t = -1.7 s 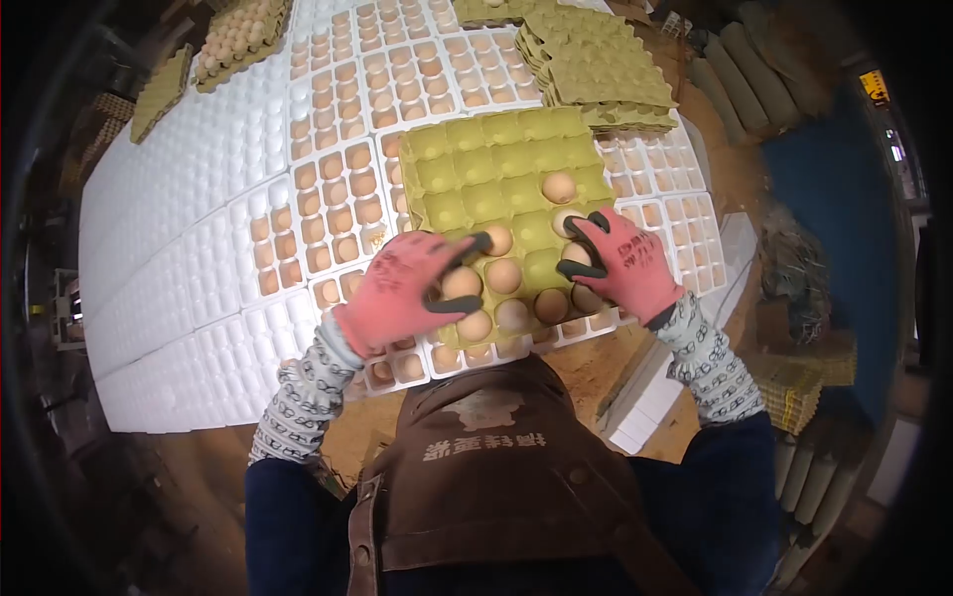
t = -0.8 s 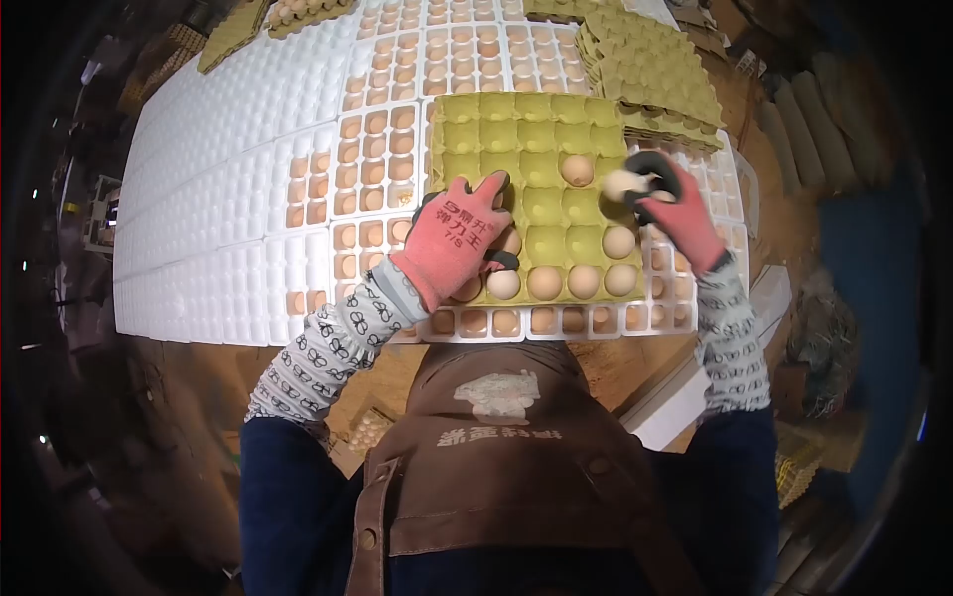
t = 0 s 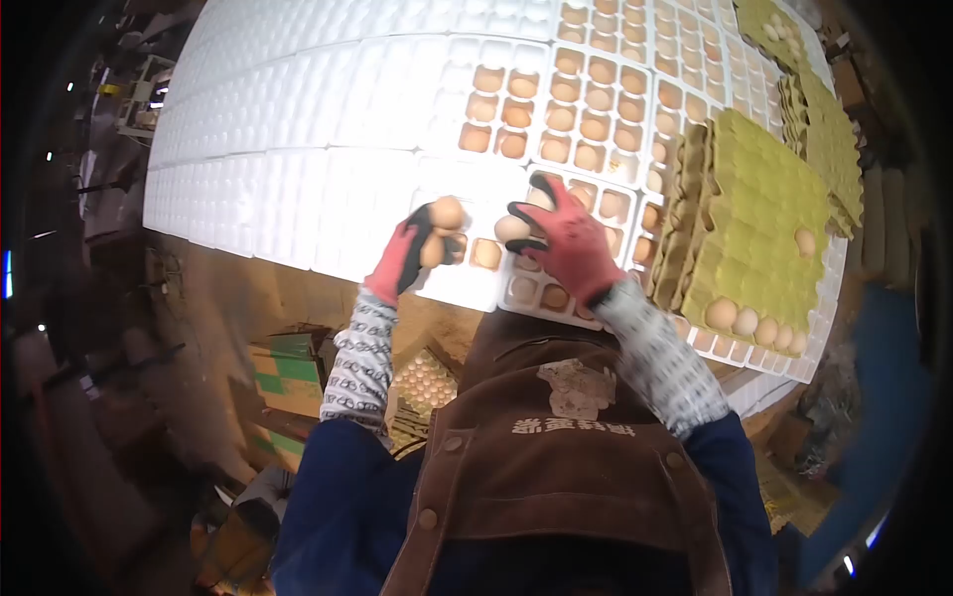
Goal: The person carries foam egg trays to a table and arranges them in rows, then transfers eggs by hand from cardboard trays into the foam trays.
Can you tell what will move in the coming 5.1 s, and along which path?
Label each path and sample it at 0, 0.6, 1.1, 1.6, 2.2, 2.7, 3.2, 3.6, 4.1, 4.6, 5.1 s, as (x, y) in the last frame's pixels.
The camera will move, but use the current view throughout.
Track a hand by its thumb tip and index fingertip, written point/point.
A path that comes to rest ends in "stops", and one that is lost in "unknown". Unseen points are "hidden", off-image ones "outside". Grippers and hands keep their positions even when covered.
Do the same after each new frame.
green cardboard egg tray: (759, 235) (759, 235) (759, 235) (759, 235) (759, 235) (759, 235) (759, 235) (759, 235) (759, 235) (757, 241) (878, 162)
speckled brown egg: (806, 241) (806, 241) (806, 241) (806, 241) (806, 241) (806, 241) (806, 241) (799, 241) (794, 58) stops
handful of brown eggs: (442, 229) (435, 188) (435, 188) (435, 188) (435, 188) (435, 188) (435, 188) hidden hidden hidden hidden
handful of pale eggs: (521, 221) (466, 197) (491, 192) (491, 192) (491, 192) (491, 192) (491, 192) hidden hidden hidden hidden
handful of mixed eggs: (744, 322) (744, 322) (740, 321) (760, 312) (596, 318) (399, 260) (379, 258) hidden hidden hidden hidden
pair of pale eggs: (791, 340) (791, 340) (782, 341) (819, 357) (746, 368) (458, 269) (468, 272) hidden hidden hidden hidden
left hand: (422, 215)/(445, 210) (434, 171)/(435, 147) (714, 341)/(760, 304) (769, 344)/(783, 299) (594, 279)/(629, 295) (402, 270)/(392, 246) (382, 258)/(385, 234) (497, 226)/(493, 187) (697, 251)/(689, 192) (725, 263)/(722, 197) (751, 160)/(736, 136)
right hand: (520, 247)/(518, 205) (475, 204)/(463, 177) (773, 363)/(785, 320) (812, 360)/(825, 326) (758, 353)/(743, 314) (462, 258)/(472, 256) (595, 267)/(612, 220) (809, 243)/(818, 238) (804, 51)/(808, 57) (814, 298)/(816, 270) (911, 212)/(907, 205)

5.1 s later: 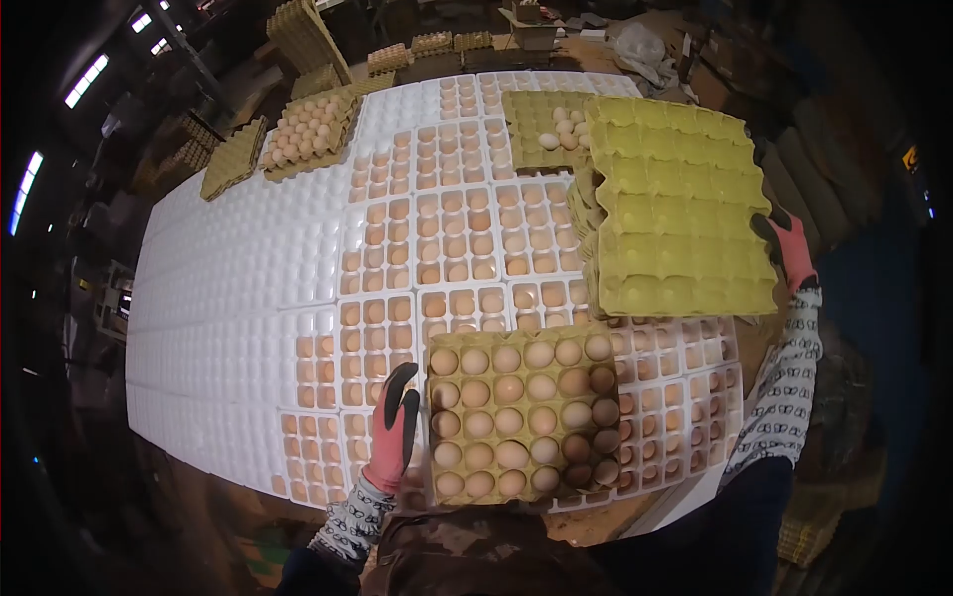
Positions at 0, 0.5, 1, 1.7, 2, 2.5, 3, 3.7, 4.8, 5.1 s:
green cardboard egg tray: (682, 206) (653, 228) (651, 240) (645, 165) (481, 207) stops
stack of empty cardboard trays: (588, 223) (588, 223) (629, 228) (616, 182) (488, 217) stops
green cardboard egg tray: (521, 414) (525, 413) (528, 415) (522, 406) (513, 413) (531, 415) (360, 448) (353, 443) stops
stack of egg-filled cardboard trays: (521, 420) (525, 415) (529, 418) (522, 408) (511, 415) (521, 421) (353, 451) (277, 453) hidden hidden
handful of brown eggs: hidden hidden hidden hidden hidden hidden (299, 401) (242, 401) (262, 378) (248, 364)
handful of brown eggs: hidden hidden hidden hidden hidden hidden (371, 397) (307, 409) (286, 333) (284, 329)
left hand: (411, 392)/(412, 366) (457, 441)/(430, 409) (454, 444)/(429, 418) (460, 439)/(434, 406) (420, 426)/(421, 406) (414, 415)/(434, 401) (276, 449)/(293, 438) (239, 408)/(248, 401) (260, 381)/(267, 368) (263, 359)/(255, 342)
right hand: (761, 216)/(757, 208) (713, 213)/(724, 211) (702, 242)/(708, 237) (708, 181)/(704, 168) (650, 251)/(641, 239) (588, 428)/(583, 417) (415, 466)/(416, 446) (288, 415)/(288, 396) (289, 343)/(278, 324) (287, 322)/(282, 309)

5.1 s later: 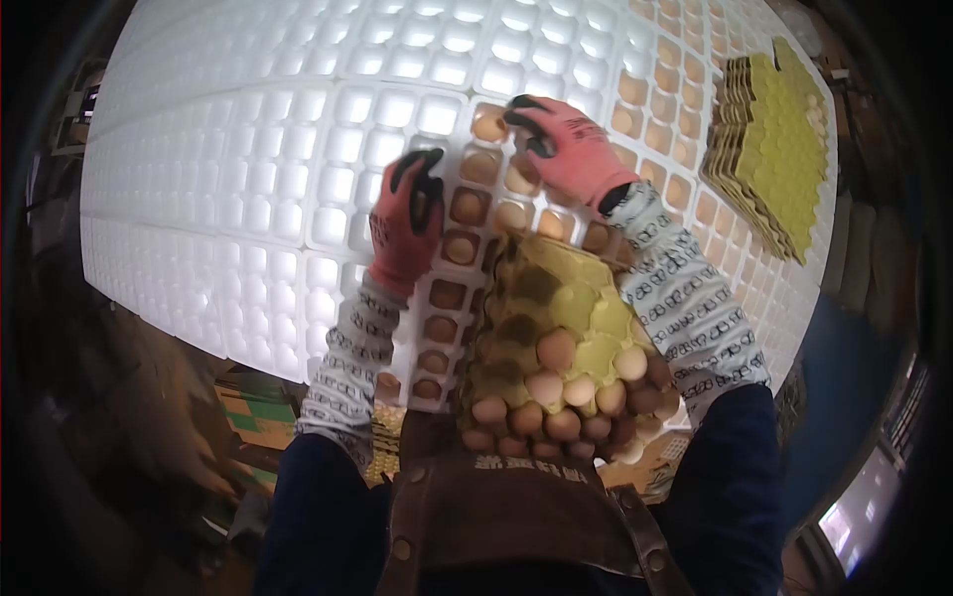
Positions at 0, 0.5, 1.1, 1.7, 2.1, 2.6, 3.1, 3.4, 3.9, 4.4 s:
handful of brown eggs: (424, 201) (475, 255) hidden hidden hidden hidden hidden hidden hidden hidden
handful of brown eggs: (514, 146) (526, 161) (526, 161) hidden hidden hidden hidden hidden hidden hidden
handful of brown eggs: hidden (538, 363) (547, 371) (504, 217) (531, 81) (562, 84) (556, 92) (556, 92) (556, 92) hidden
handful of pale eggs: hidden (623, 364) (610, 401) (680, 278) (589, 97) (591, 103) (591, 103) (591, 103) (591, 103) hidden
handful of mixed eggs: hidden hidden hidden hidden hidden hidden (739, 357) (685, 361) (688, 376) (727, 370)
handful of brown eggs: hidden hidden hidden hidden hidden hidden (667, 311) (665, 311) (654, 333) (643, 360)
left hand: (450, 192)/(442, 153) (555, 383)/(597, 346) (571, 440)/(593, 384) (510, 204)/(542, 213) (549, 62)/(546, 64) (579, 49)/(584, 37) (682, 354)/(707, 321) (685, 339)/(712, 304) (688, 363)/(688, 333) (637, 398)/(658, 377)
right hand: (532, 139)/(519, 108) (633, 392)/(629, 356) (631, 436)/(638, 389) (697, 309)/(697, 260) (594, 103)/(591, 77) (679, 117)/(672, 81) (752, 377)/(761, 348) (698, 394)/(717, 358) (697, 413)/(715, 376) (706, 410)/(749, 360)

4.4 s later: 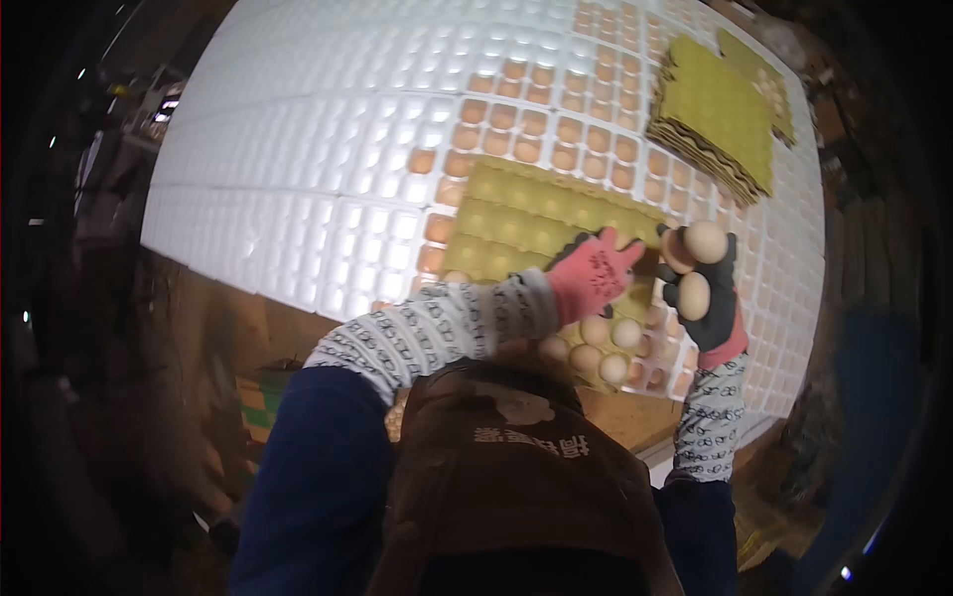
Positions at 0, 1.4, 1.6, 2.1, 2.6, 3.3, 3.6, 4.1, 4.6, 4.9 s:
handful of mixed eggs: (692, 261) (394, 164) stops
handful of brown eggs: (614, 280) (358, 175) stops
handful of mixed eggs: hidden (419, 288) (429, 299) (414, 299) (318, 302) (313, 276) (330, 275) stops
handful of pale eggs: hidden (492, 307) (510, 319) (581, 336) (506, 340) (361, 224) (371, 220) (387, 229) stops
handful of mixed eggs: hidden hidden hidden (447, 355) hidden hidden hidden (494, 360) (582, 350) (491, 322)
handful of pale eggs: hidden hidden hidden (572, 384) hidden hidden hidden (611, 360) (615, 392) (587, 365)
left hand: (602, 296)/(620, 273) (412, 283)/(431, 244) (425, 318)/(450, 275) (424, 328)/(441, 279) (296, 304)/(327, 289) (296, 273)/(288, 253) (324, 295)/(321, 274) (499, 391)/(531, 344) (586, 351)/(593, 323) (471, 297)/(493, 255)
right hand: (669, 280)/(699, 225) (506, 303)/(506, 235) (521, 349)/(525, 281) (579, 349)/(585, 297) (510, 382)/(510, 332) (347, 230)/(350, 219) (367, 233)/(363, 219) (624, 375)/(619, 326) (617, 409)/(624, 367) (590, 399)/(589, 362)

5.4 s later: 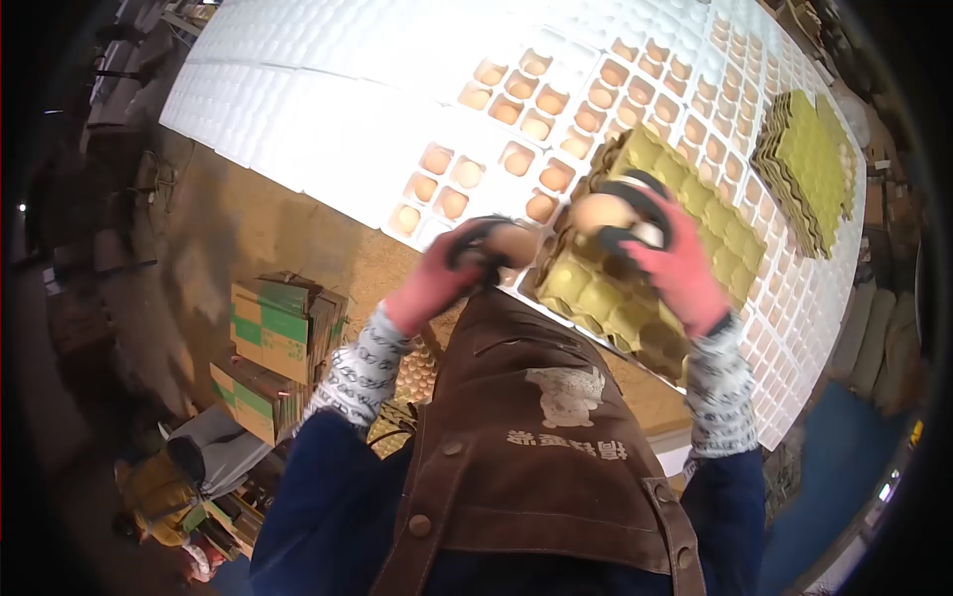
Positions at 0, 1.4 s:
green cardboard egg tray: (655, 250) (787, 210)
left hand: (489, 271)/(505, 236) (623, 155)/(632, 117)
right hand: (617, 245)/(621, 187) (833, 322)/(830, 317)

